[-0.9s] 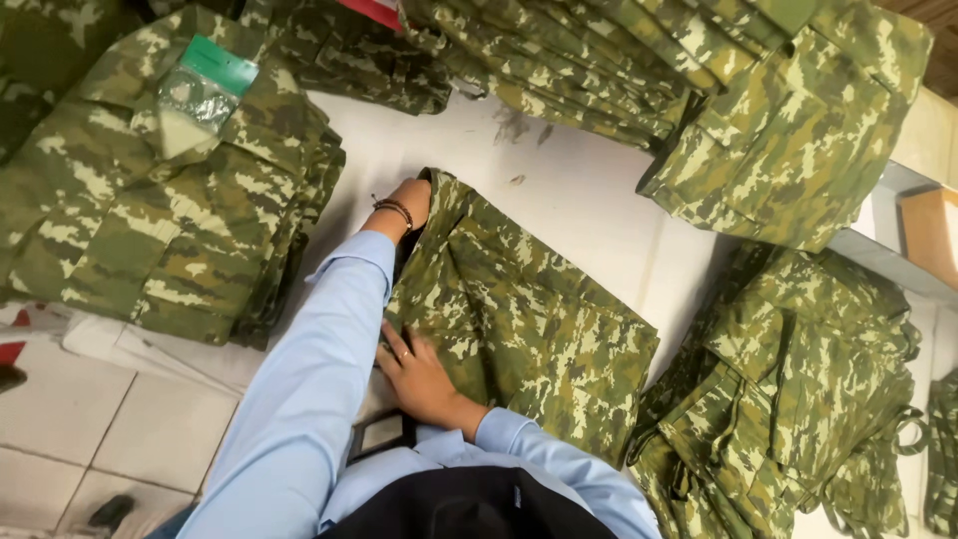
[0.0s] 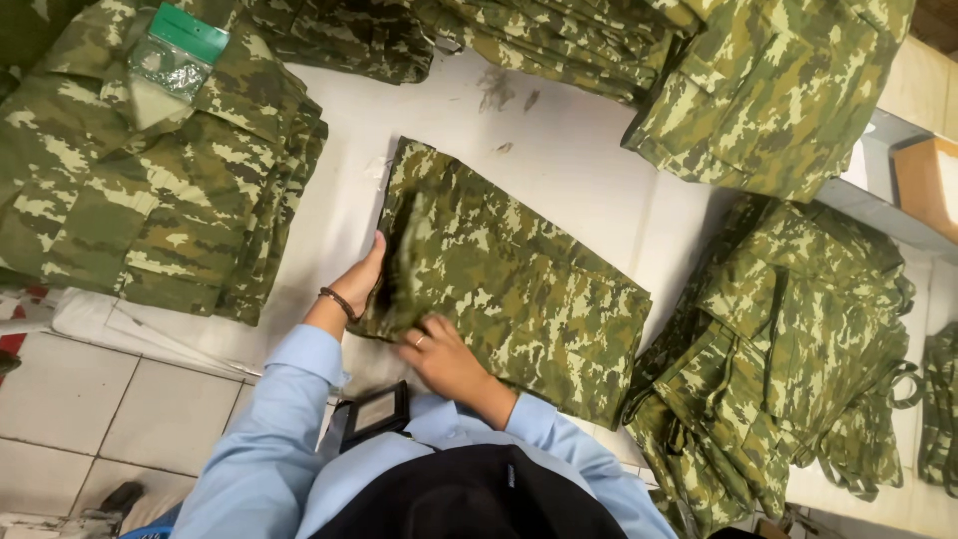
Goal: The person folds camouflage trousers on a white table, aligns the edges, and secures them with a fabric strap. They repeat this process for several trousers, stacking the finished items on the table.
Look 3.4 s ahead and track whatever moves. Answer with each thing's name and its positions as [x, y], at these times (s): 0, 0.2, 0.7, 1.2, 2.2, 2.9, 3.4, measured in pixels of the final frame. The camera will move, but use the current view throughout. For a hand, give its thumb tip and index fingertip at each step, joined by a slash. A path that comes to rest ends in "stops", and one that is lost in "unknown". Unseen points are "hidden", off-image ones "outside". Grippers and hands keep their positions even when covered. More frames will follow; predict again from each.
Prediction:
camouflage trousers: [501, 284] [501, 284] [500, 288] [465, 259] [453, 282] [465, 288] [465, 290]
left hand: [391, 225]/[389, 258] [425, 270]/[387, 260] [401, 292]/[386, 259] [381, 253]/[384, 267] [385, 277]/[353, 245] [387, 224]/[382, 217] [383, 242]/[375, 244]
right hand: [411, 353]/[398, 348] [457, 347]/[448, 339] [609, 335]/[637, 350] [380, 305]/[410, 276] [531, 329]/[551, 332] [571, 306]/[574, 300] [569, 286]/[572, 286]

